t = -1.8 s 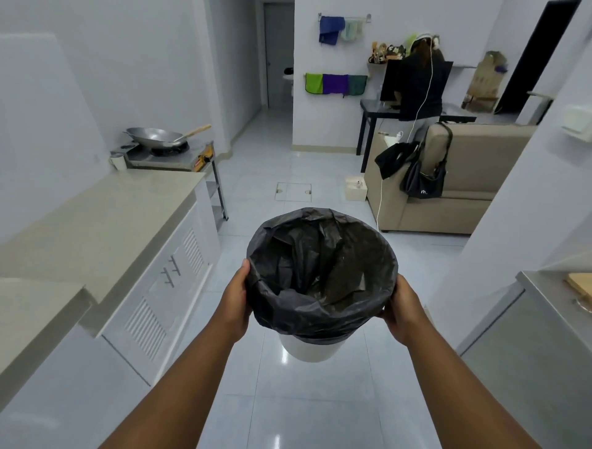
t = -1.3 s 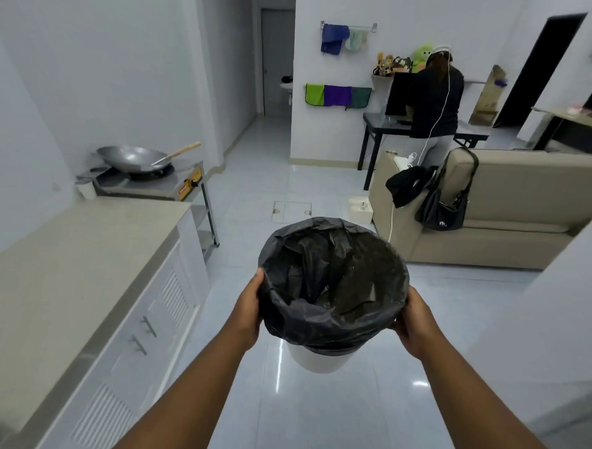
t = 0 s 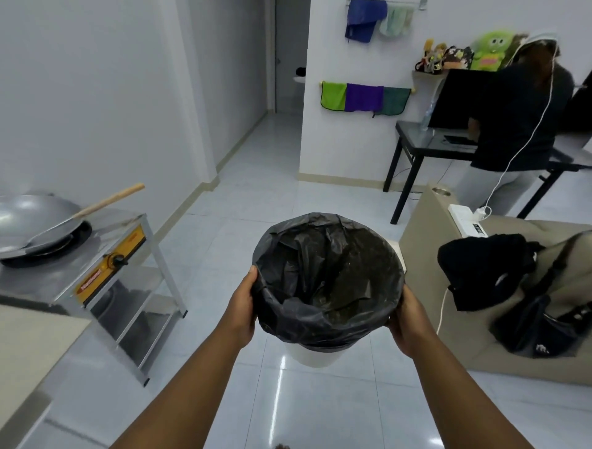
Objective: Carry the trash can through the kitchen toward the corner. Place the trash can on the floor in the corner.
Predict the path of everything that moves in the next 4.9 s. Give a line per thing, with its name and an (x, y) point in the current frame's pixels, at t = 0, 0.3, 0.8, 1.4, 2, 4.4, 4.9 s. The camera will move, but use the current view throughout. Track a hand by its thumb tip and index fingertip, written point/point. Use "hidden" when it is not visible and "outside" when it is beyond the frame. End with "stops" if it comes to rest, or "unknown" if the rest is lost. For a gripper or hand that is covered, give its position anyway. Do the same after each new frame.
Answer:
white trash can with black liner: (327, 285) (319, 227) (315, 176) (283, 143) (222, 129) (204, 246) (194, 246)
left hand: (257, 266)/(277, 263) (265, 203)/(280, 204) (278, 156)/(288, 157) (253, 130)/(258, 131) (196, 120)/(198, 120) (186, 251)/(201, 259) (188, 253)/(196, 251)
right hand: (395, 281)/(375, 278) (369, 222)/(356, 222) (350, 169)/(340, 170) (308, 131)/(301, 134) (244, 116)/(237, 120) (211, 222)/(212, 234) (206, 224)/(205, 236)

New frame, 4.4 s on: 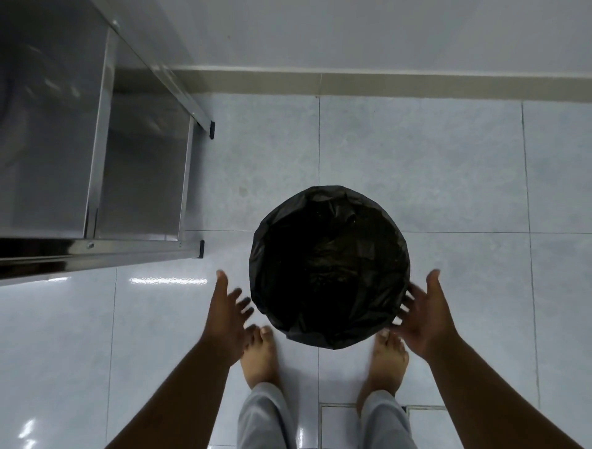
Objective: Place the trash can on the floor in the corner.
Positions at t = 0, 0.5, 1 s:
white trash can with black liner: (329, 267) (327, 233) (326, 125)
left hand: (214, 273)/(253, 294) (241, 262)/(284, 267) (249, 142)/(284, 157)
right hand: (432, 271)/(390, 276) (415, 259)/(367, 262) (406, 148)/(364, 159)

